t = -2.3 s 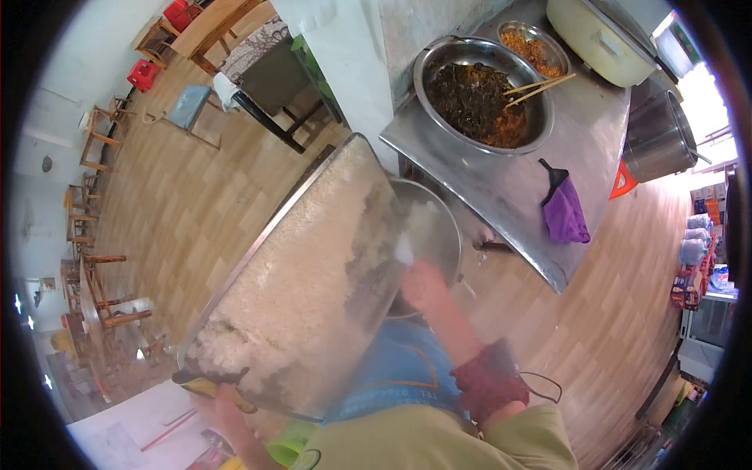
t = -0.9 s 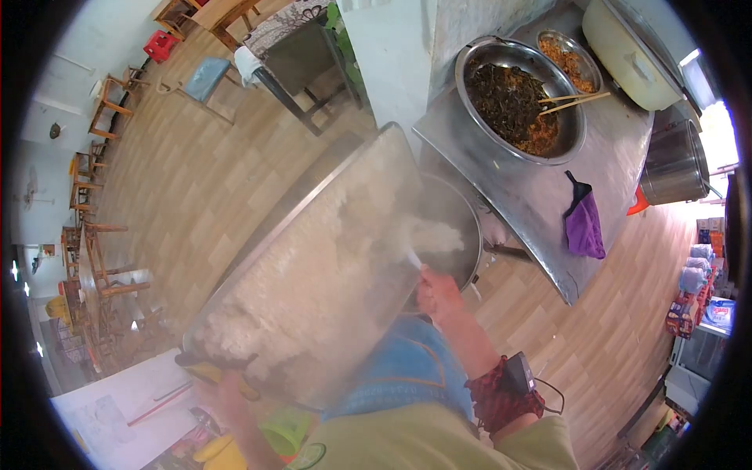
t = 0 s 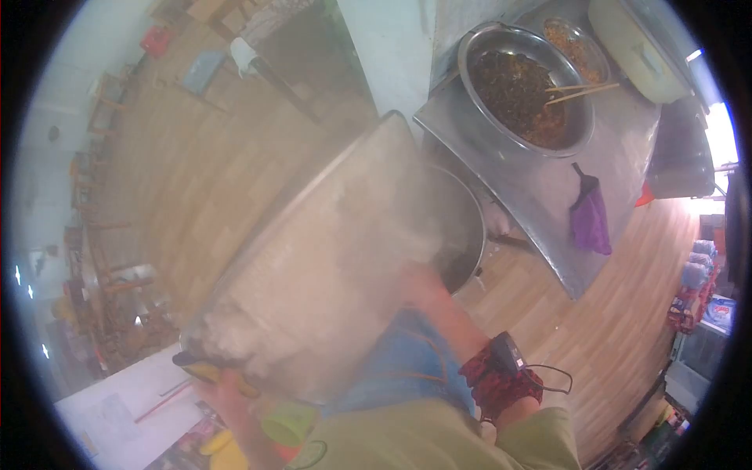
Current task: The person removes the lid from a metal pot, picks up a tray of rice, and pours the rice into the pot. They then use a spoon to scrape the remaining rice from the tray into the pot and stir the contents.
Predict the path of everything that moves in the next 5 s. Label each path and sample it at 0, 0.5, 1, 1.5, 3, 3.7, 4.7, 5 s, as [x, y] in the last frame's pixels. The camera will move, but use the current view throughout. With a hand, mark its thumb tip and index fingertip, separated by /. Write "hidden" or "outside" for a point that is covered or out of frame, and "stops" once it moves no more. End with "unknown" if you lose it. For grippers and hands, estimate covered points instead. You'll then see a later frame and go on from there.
white plastic rice paddle: [396, 271] [389, 279] [381, 264] [401, 229] [416, 266] [386, 233] [383, 198] [410, 248]
left hand: [223, 371]/[201, 356] [226, 359]/[201, 343] [221, 360]/[199, 342] [229, 362]/[206, 340] [227, 364]/[210, 339] [222, 363]/[201, 343] stops
right hand: [401, 283]/[402, 286] [392, 295]/[397, 307] [392, 292]/[398, 304] [409, 242]/[403, 256] [434, 271]/[431, 278] [415, 256]/[411, 279] [398, 215]/[397, 231] [426, 259]/[423, 272]

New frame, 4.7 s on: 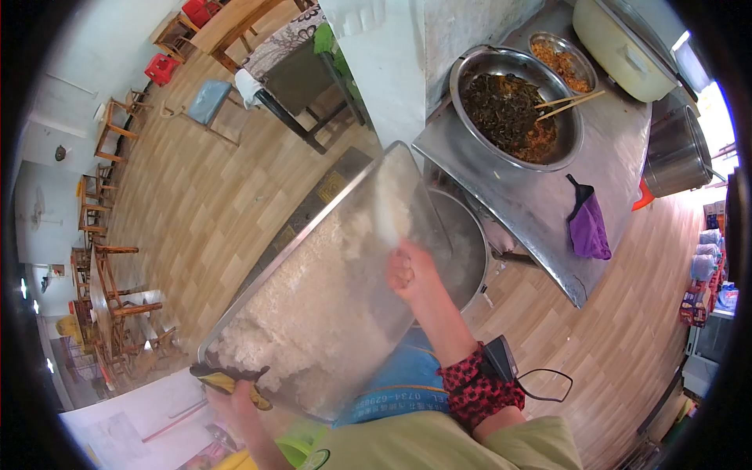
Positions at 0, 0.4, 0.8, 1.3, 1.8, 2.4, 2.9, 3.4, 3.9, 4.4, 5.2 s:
rectangular metal tray: [329, 289] [326, 284] [330, 281] [330, 278] [334, 285] [331, 280] [326, 281] [331, 276] [331, 278] [332, 276] [337, 275]
white plastic rice paddle: [387, 223] [415, 270] [412, 252] [398, 164] [409, 171] [434, 265] [399, 214] [402, 171] [354, 228] [349, 229] [361, 263]
right hand: [402, 238]/[401, 254] [431, 279]/[428, 292] [436, 276]/[431, 293] [417, 168]/[408, 174] [423, 178]/[429, 193] [446, 274]/[442, 276] [408, 230]/[399, 236] [414, 192]/[408, 198] [375, 266]/[376, 247] [374, 265]/[370, 262] [378, 292]/[375, 290]

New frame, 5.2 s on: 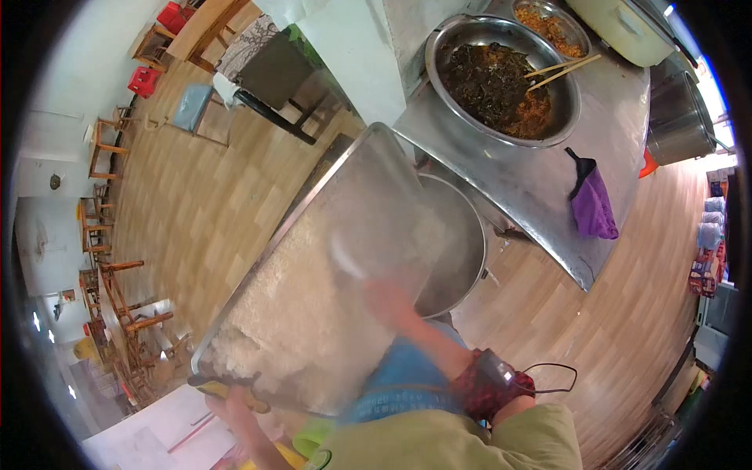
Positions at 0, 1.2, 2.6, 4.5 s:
rectangular metal tray: [323, 277] [321, 285] [315, 280] [306, 286]
white plastic rice paddle: [348, 261] [346, 251] [378, 235] hidden
yellow and black cloth: [228, 389] [232, 395] [223, 385] [227, 414]
left hand: [236, 387]/[218, 368] [238, 395]/[213, 386] [231, 383]/[215, 364] [235, 409]/[209, 393]
right hand: [368, 291]/[366, 288] [347, 299]/[350, 295] [366, 265]/[372, 276] [407, 278]/[411, 280]

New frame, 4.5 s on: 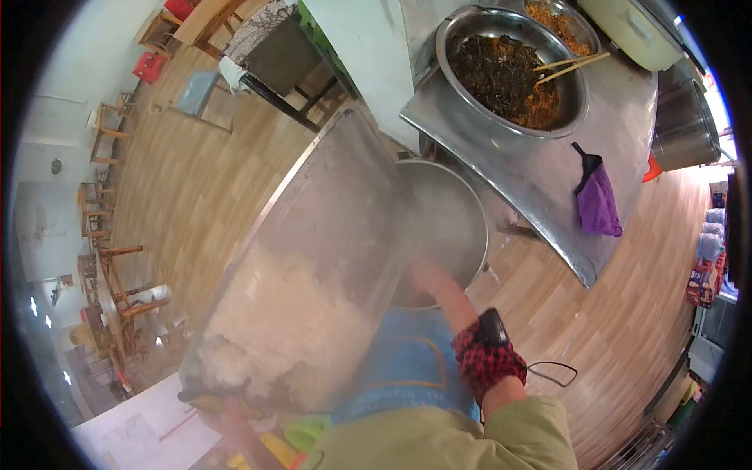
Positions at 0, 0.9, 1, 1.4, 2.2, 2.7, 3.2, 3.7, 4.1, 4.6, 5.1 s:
rectangular metal tray: [305, 270] [305, 265] [305, 259] [308, 245] [397, 308] [413, 300] [377, 295] [372, 281] [299, 288] [285, 289] [280, 278]
white plastic rice paddle: hidden [452, 253] [433, 207] [400, 173] [455, 435] [439, 423] [355, 397] [392, 413] [375, 359] [375, 319] [378, 283]
yellow and black cloth: [219, 401] [207, 371] [193, 336] [207, 306] [365, 214] [259, 290] [315, 383] [302, 362] [196, 329] [182, 367] [195, 374]
left hand: [227, 395]/[201, 379] [207, 363]/[196, 352] [203, 344]/[194, 335] [209, 305]/[208, 296] [358, 219]/[361, 206] [253, 291]/[255, 284] [310, 384]/[319, 380] [299, 354]/[302, 353] [197, 323]/[197, 322] [185, 361]/[177, 355] [200, 371]/[190, 361]
right hand: [408, 268]/[412, 270] [446, 277]/[452, 289] [436, 234]/[443, 234] [408, 193]/[418, 192] [438, 430]/[439, 426] [419, 418]/[419, 411] [361, 389]/[352, 385] [377, 407]/[370, 406] [377, 387]/[376, 378] [396, 335]/[392, 344] [389, 282]/[387, 291]

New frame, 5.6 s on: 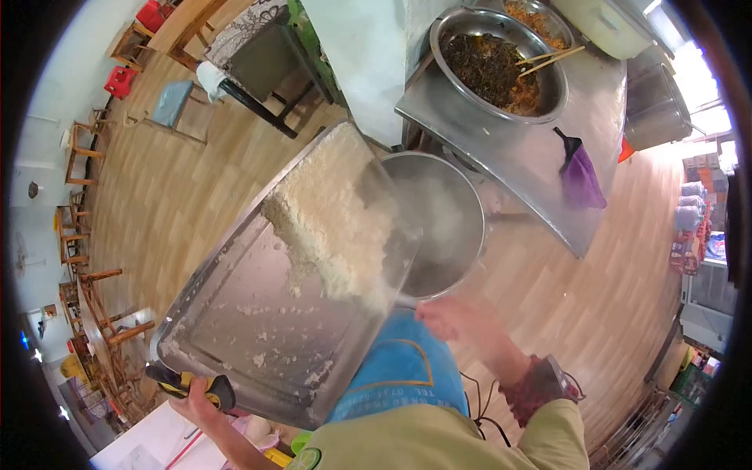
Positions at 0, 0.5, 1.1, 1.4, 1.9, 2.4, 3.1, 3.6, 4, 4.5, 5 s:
rectangular metal tray: [294, 280] [287, 269] [295, 276] [294, 273] [289, 277] [296, 277] [297, 268] [297, 271] [301, 271] [303, 282] [309, 276]
white plastic rice paddle: [397, 300] [384, 284] [353, 299] [370, 265] [393, 278] [398, 268] [370, 250] [410, 245] [393, 239] [367, 229] [336, 300]
yellow and black cloth: [192, 385] [199, 391] [194, 389] [202, 393] [201, 391] [201, 390] [197, 380] [195, 383] [206, 380] [213, 385] [212, 386]
left hand: [196, 379]/[185, 373] [205, 385]/[192, 375] [205, 384]/[187, 371] [209, 385]/[184, 370] [212, 388]/[187, 374] [209, 383]/[190, 371] [210, 376]/[181, 364] [214, 375]/[185, 364] [222, 376]/[192, 363] [226, 381]/[202, 370] [224, 380]/[196, 367]
right hand: [421, 302]/[420, 314] [387, 308]/[391, 306] [375, 320]/[370, 326] [370, 284]/[371, 291] [411, 295]/[412, 307] [401, 288]/[395, 294] [393, 274]/[381, 272] [417, 255]/[413, 263] [350, 260]/[357, 283] [376, 252]/[378, 269] [351, 323]/[355, 328]

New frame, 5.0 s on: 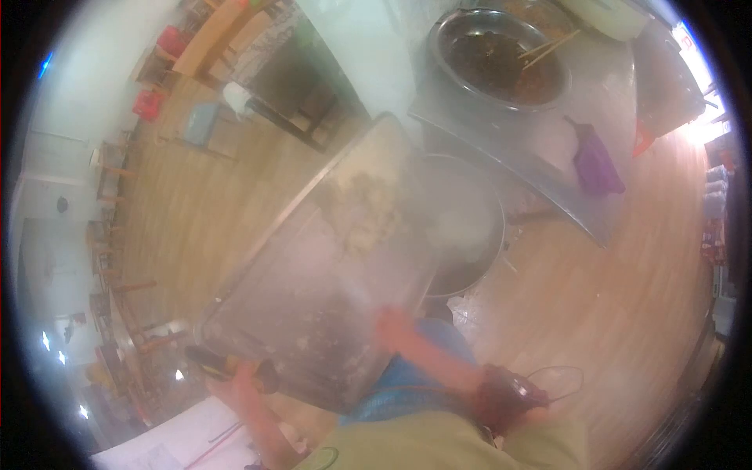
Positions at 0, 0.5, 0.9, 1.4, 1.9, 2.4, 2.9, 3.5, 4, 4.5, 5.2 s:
rectangular metal tray: [329, 268] [327, 265] [331, 259] [329, 259] [329, 259] [330, 261] [324, 256] [330, 256] [328, 258] [333, 259] [336, 252]
white plastic rice paddle: [358, 296] [348, 300] [392, 258] [428, 230] [357, 176] [409, 225] [417, 230] [327, 253] [409, 232] [404, 167] [356, 181]
yellow and black cloth: [230, 368] [229, 367] [231, 363] [229, 361] [229, 359] [227, 353] [224, 351] [225, 352] [225, 354] [232, 354] [226, 351]
left hand: [242, 362]/[217, 350] [243, 362]/[224, 355] [246, 358]/[221, 345] [242, 357]/[225, 342] [246, 356]/[214, 336] [244, 349]/[213, 333] [240, 344]/[206, 328] [241, 346]/[212, 334] [243, 347]/[209, 334] [244, 353]/[220, 340] [233, 346]/[206, 335]
right hand: [373, 317]/[377, 324] [382, 311]/[381, 324] [409, 265]/[404, 271] [429, 244]/[423, 251] [370, 188]/[361, 204] [412, 246]/[404, 252] [396, 265]/[395, 259] [361, 282]/[360, 273] [415, 244]/[411, 254] [406, 180]/[399, 186] [386, 197]/[376, 211]

